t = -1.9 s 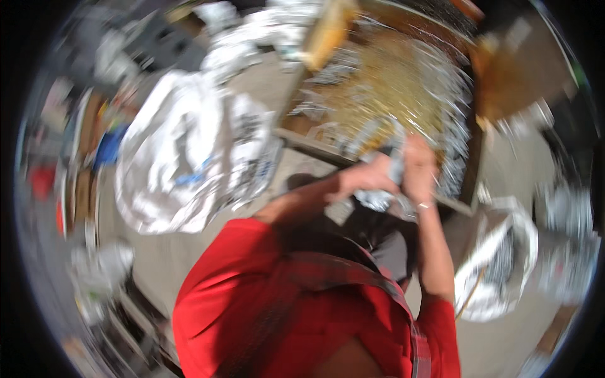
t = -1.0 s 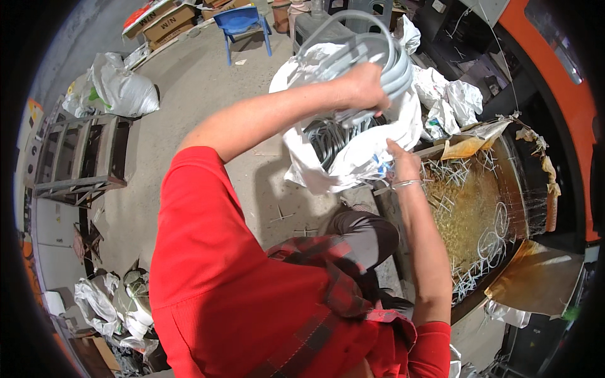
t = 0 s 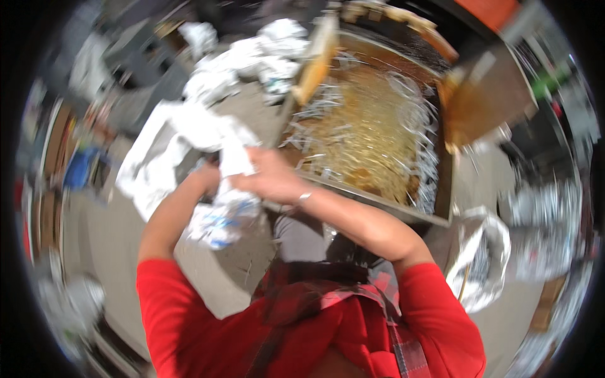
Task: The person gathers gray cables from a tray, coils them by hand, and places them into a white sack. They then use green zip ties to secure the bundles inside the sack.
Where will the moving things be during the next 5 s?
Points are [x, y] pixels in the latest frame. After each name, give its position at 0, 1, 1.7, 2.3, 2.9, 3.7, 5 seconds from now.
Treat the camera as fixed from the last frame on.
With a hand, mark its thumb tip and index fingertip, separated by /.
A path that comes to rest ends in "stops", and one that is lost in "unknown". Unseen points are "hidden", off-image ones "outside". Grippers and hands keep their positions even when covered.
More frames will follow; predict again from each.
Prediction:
partly filled white sack with black print: [194, 175] [209, 190] stops
bamboo stick: [468, 272] [468, 272] [477, 278] [461, 296] [461, 296] [446, 306] [458, 310]
white sack of small gray plastic scraps: [477, 260] [467, 264] [465, 264] [465, 264] [465, 264] [465, 264] [468, 268]
left hand: [221, 180]/[233, 169] [301, 176]/[308, 155] [367, 205]/[375, 186] [374, 206]/[377, 187] [363, 209]/[366, 199] [483, 191]/[485, 185] [462, 364]/[464, 360]
right hand: [232, 182]/[232, 165] [443, 278]/[443, 282] [470, 280]/[470, 280] [416, 236]/[423, 229] [356, 249]/[356, 248] [404, 375]/[401, 372] outside

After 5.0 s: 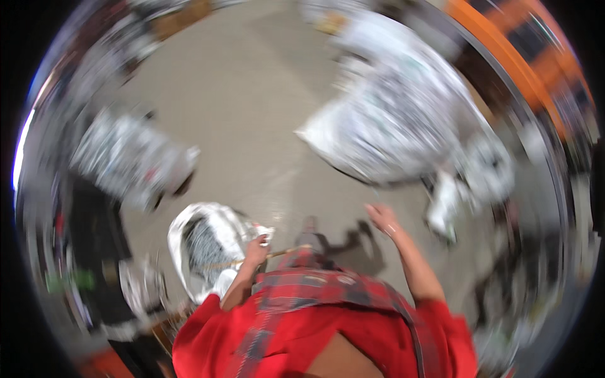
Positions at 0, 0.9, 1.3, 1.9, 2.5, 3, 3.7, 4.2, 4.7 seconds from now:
bamboo stick: [244, 260] [244, 260] [244, 260] [251, 245] [179, 272] [110, 293] hidden hidden hidden
left hand: [269, 245]/[265, 235] [207, 206]/[200, 211] [233, 225]/[233, 234] [295, 212]/[299, 214] [196, 326]/[199, 328] [105, 318]/[101, 326] unknown
right hand: [366, 207]/[373, 217] [281, 95]/[284, 92] [201, 130]/[203, 131] [180, 120]/[180, 118] [152, 148]/[153, 148] [120, 196]/[122, 193] [79, 236]/[79, 235] [57, 219]/[60, 217] [49, 206]/[49, 200]

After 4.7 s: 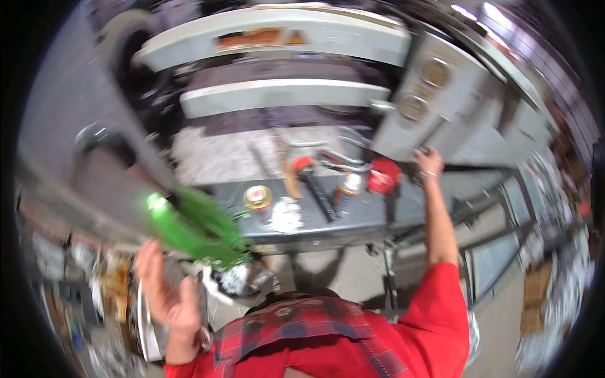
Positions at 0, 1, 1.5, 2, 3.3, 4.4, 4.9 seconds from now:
long metal sack needle: hidden [202, 192] [206, 200] [301, 329] outside outside outside
single green plastic tie strip: hidden [200, 216] [184, 226] [246, 300] outside outside outside
left hand: [188, 278]/[161, 252] [173, 293]/[162, 279] [180, 278]/[188, 263] [186, 198]/[209, 195] [345, 376]/[344, 377] outside outside
right hand: [420, 151]/[429, 150] [192, 218]/[200, 215] [193, 233]/[200, 246] [289, 345]/[292, 350] outside outside outside

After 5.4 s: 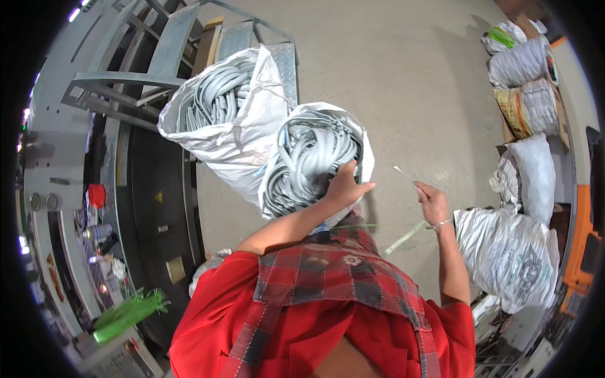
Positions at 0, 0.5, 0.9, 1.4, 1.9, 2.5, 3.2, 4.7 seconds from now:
full white sack of gray loops with blue stitching: [315, 165] [311, 167] [308, 168] [312, 170] [321, 171] [348, 192] [367, 205] [351, 181]
long metal sack needle: [408, 178] [373, 174] [365, 162] [385, 84] hidden hidden hidden [298, 39]
single green plastic tie strip: [405, 238] [379, 213] [382, 199] [375, 144] [363, 159] hidden hidden [341, 112]
left hand: [367, 182]/[354, 166] [373, 175]/[371, 184] [376, 160]/[371, 167] [288, 131]/[288, 136] [289, 141]/[286, 136] [316, 167]/[314, 171] [348, 183]/[343, 181] [363, 240]/[354, 230]
right hand: [420, 190]/[417, 186] [373, 175]/[371, 178] [384, 172]/[376, 164] [380, 108]/[374, 106] [338, 129]/[340, 126] [380, 156]/[384, 156] [386, 178]/[388, 179] [311, 59]/[305, 72]

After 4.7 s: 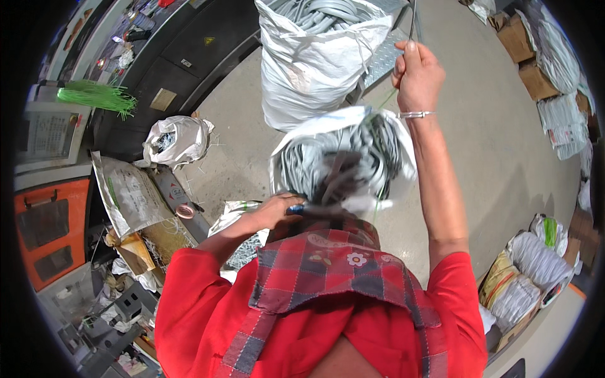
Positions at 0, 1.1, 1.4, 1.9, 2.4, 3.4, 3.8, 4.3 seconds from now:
full white sack of gray loops with blue stitching: [340, 165] [338, 134] [346, 137] [341, 141] stops
long metal sack needle: [413, 24] [465, 149] [526, 157] hidden hidden [389, 80] [367, 80] [368, 83]
single green plastic tie strip: [386, 102] [382, 155] [408, 154] [424, 138] [403, 113] [411, 87] [403, 88] [405, 83]
left hand: [300, 214]/[302, 200] [336, 117]/[338, 116] [353, 93]/[358, 89] [354, 93]/[353, 93] [353, 88]/[354, 88] [365, 104]/[364, 103] [360, 99]/[357, 97] [359, 92]/[360, 95]
right hand: [407, 45]/[393, 49] [439, 172]/[433, 166] [498, 185]/[488, 177] [473, 146]/[467, 145] [376, 113]/[377, 113] [377, 94]/[380, 98] [366, 101]/[368, 103] [363, 96]/[361, 100]

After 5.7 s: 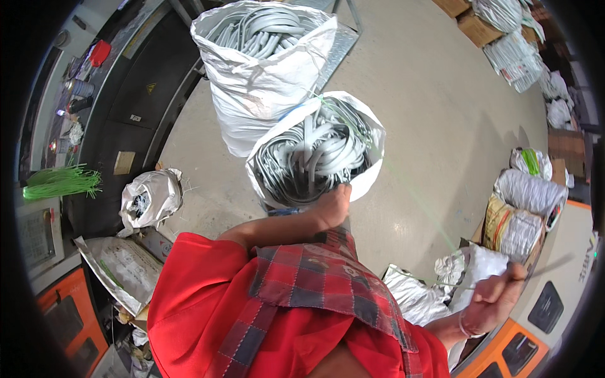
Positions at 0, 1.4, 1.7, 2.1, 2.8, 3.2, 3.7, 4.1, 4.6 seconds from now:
full white sack of gray loops with blue stitching: [317, 153] [315, 163] [312, 164] [310, 170] [313, 156] [317, 166] [308, 163] [331, 179] [324, 176]
long metal sack needle: [546, 268] hidden [354, 199] [324, 195] [437, 187] [477, 139] [339, 139] [303, 142] hidden
single green plastic tie strip: [416, 198] [391, 150] [364, 134] [352, 135] [389, 240] [385, 222] [342, 138] [366, 158] [363, 154]
left hand: [349, 211]/[349, 188] [331, 197]/[331, 196] [352, 214]/[352, 203] [339, 207]/[339, 205] [334, 172]/[348, 158] [329, 175]/[337, 163] [278, 136]/[274, 142] [291, 161]/[287, 164] [294, 161]/[291, 163]
right hand: [518, 286]/[516, 264] [340, 195]/[335, 189] [366, 181]/[359, 178] [358, 200]/[351, 182] [438, 238]/[431, 242] [479, 190]/[466, 202] [352, 128]/[355, 126] [321, 155]/[325, 154] [320, 160]/[323, 154]

